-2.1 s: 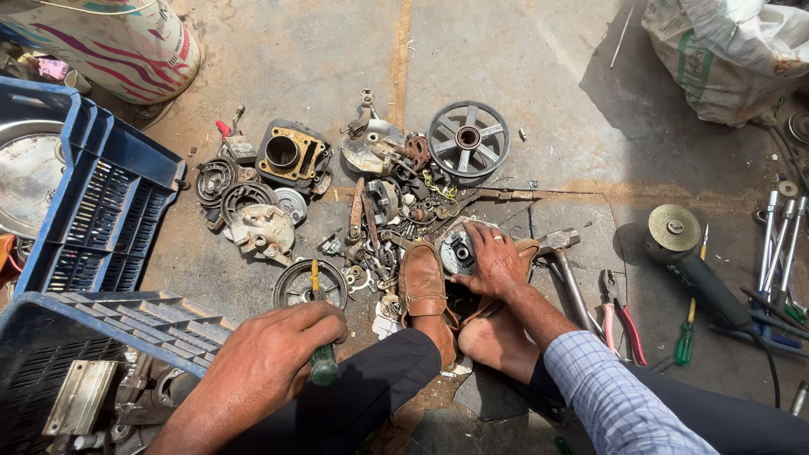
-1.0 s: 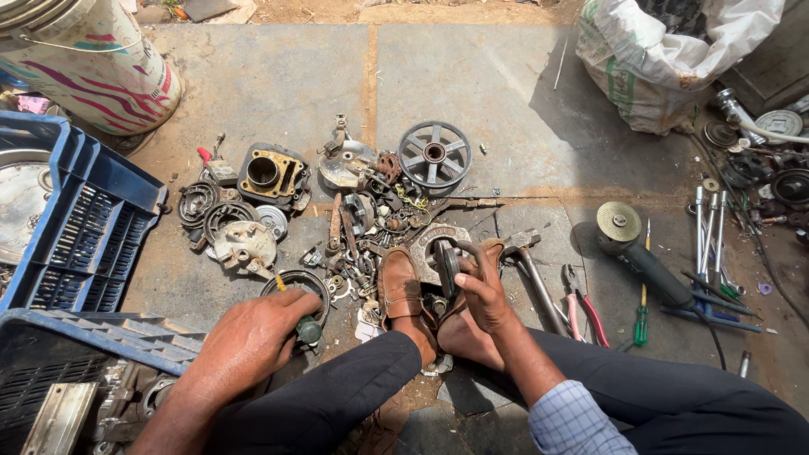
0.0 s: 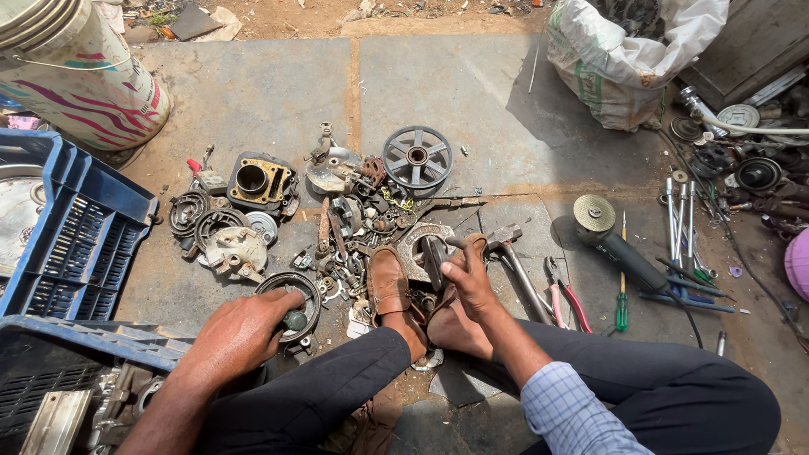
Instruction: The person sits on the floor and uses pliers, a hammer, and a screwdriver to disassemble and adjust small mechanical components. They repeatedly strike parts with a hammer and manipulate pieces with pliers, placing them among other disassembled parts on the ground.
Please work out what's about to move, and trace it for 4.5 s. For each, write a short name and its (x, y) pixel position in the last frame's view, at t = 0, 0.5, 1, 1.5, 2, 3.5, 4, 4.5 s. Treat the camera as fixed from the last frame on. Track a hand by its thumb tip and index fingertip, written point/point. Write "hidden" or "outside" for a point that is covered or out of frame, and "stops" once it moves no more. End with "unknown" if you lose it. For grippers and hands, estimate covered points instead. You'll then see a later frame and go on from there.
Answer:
large green-handled screwdriver with yellow shaft: (295, 317) (296, 323) (377, 256) (492, 271) (419, 338) outside outside (692, 418)
left hand: (269, 332)/(299, 302) (276, 333)/(300, 305) (380, 348)/(388, 341) (440, 366)/(454, 319) (396, 345)/(397, 332) unknown
right hand: (441, 264)/(441, 235) (409, 283)/(417, 231) (418, 294)/(392, 310) (469, 270)/(456, 278) (478, 282)/(473, 288) (806, 444)/outside outside (692, 424)/(711, 430)

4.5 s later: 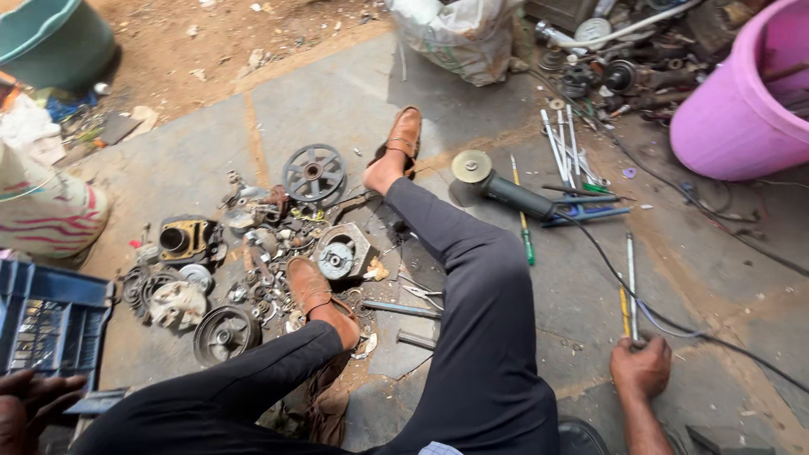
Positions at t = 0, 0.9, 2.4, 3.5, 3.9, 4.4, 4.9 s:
large green-handled screwdriver with yellow shaft: (626, 322) (612, 309) stops
round grey metal clutch plate: (335, 259) (335, 259) (334, 276) (337, 264) (342, 265) (349, 261) (331, 254)
right hand: (626, 328)/(645, 328) (381, 285)/(387, 271) (345, 274)/(353, 264) (358, 274)/(353, 268) (364, 278)/(357, 272) (354, 255)/(367, 250) (332, 265)/(345, 251)

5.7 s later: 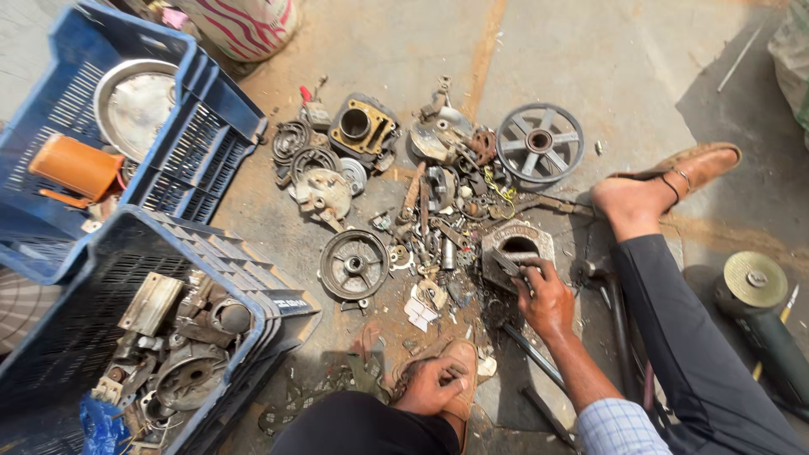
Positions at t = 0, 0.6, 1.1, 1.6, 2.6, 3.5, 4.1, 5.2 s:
round grey metal clutch plate: (508, 267) (507, 261) (508, 268) (485, 293) (458, 323) (512, 261) (510, 268) (508, 268)
long steel chisel with mushroomed head: (533, 354) (533, 354) (533, 354) (533, 354) (533, 354) (533, 354) (533, 354) (564, 350)
left hand: (469, 366)/(468, 354) (462, 345)/(462, 336) (466, 373)/(467, 365) (450, 363)/(450, 353) (457, 353)/(439, 325) (455, 363)/(452, 341) (489, 291)/(493, 270) (484, 265)/(502, 260)
right hand: (516, 280)/(522, 270) (514, 276)/(521, 267) (513, 283)/(529, 266) (520, 286)/(526, 277) (462, 317)/(471, 302) (522, 267)/(526, 258) (515, 279)/(521, 265) (551, 367)/(558, 356)

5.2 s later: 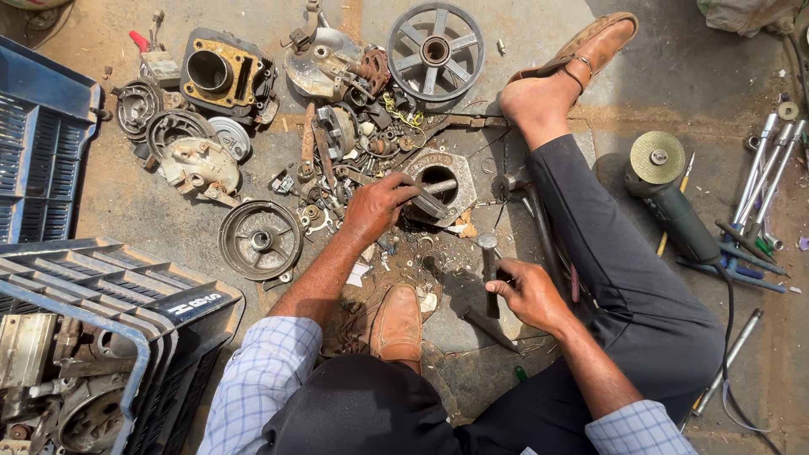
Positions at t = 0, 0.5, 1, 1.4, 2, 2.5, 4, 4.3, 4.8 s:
long steel chisel with mushroomed head: (489, 272) (484, 201) (459, 189) (443, 177) (439, 174) (430, 193) (441, 175) (430, 174) (423, 168)
left hand: (402, 202)/(419, 192) (404, 201)/(414, 188) (413, 199)/(418, 184) (414, 199)/(413, 178) (440, 207)/(426, 166) (437, 204)/(433, 176) (442, 203)/(436, 164) (442, 192)/(441, 180) (443, 181)/(434, 187)
right hand: (485, 287)/(490, 274) (470, 211)/(479, 196) (451, 203)/(455, 188) (436, 197)/(438, 181) (435, 194)/(442, 177) (436, 202)/(435, 177) (438, 191)/(444, 175) (437, 192)/(438, 165) (523, 221)/(537, 201)

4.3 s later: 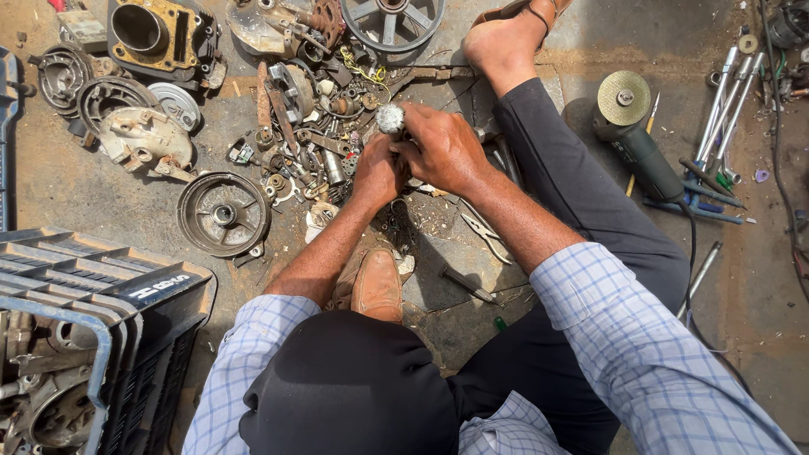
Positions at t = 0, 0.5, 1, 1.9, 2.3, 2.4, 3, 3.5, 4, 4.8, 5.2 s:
long steel chisel with mushroomed head: (394, 128) (385, 124) (364, 125) (396, 130) (403, 112) (411, 113) (401, 116) (412, 116) (442, 106) (429, 109) (428, 108)
steel-handled hammer: (511, 168) (511, 168) (508, 170) (486, 145) (493, 102) (496, 122) (471, 219) (466, 228) stops
left hand: (410, 150)/(409, 137) (410, 137)/(402, 145) (402, 139)/(395, 145) (414, 136)/(409, 136) (413, 133)/(409, 135) (420, 126)/(413, 128) (416, 135)/(409, 144) (415, 137)/(412, 124) (417, 177)/(404, 111) (434, 169)/(417, 109) (427, 151)/(419, 120)
right hand: (403, 147)/(402, 117) (495, 172)/(508, 151) (500, 222)/(525, 177) (485, 218)/(496, 181) (504, 197)/(523, 127) (499, 208)/(520, 143) (454, 250)/(473, 219) (419, 151)/(448, 86) (425, 118)/(440, 111) (415, 124)/(436, 123) (411, 126)/(444, 136)

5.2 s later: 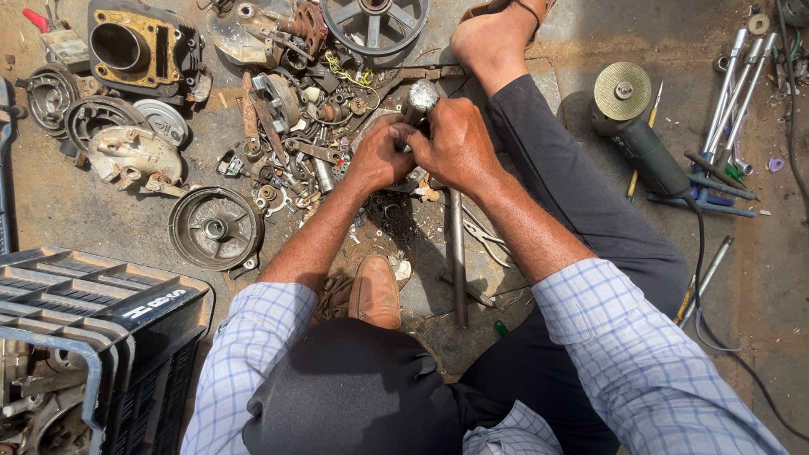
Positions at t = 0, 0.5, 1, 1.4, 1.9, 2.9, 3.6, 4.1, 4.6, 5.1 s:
long steel chisel with mushroomed head: (416, 111) (411, 122) (420, 123) (424, 122) (423, 127) (421, 131) (419, 134) (407, 128) (409, 118) hidden
steel-handled hammer: (455, 234) (455, 234) (463, 218) (524, 172) (511, 124) (486, 147) (476, 134) (458, 134) (484, 118) (452, 143)
left hand: (418, 153)/(410, 122) (420, 133)/(408, 153) (419, 135)/(409, 141) (424, 133)/(411, 131) (424, 138)/(409, 106) (424, 140)/(395, 98) (432, 139)/(401, 100) (429, 134)/(417, 129) (424, 136)/(413, 143) (424, 138)/(418, 140)
right hand: (397, 132)/(432, 140) (451, 155)/(474, 139) (447, 224)/(451, 219) (506, 210)/(525, 172) (516, 192)/(533, 115) (496, 212)/(503, 140) (493, 201)/(504, 126) (480, 212)/(484, 140) (496, 201)/(510, 122) (471, 214)/(472, 140)

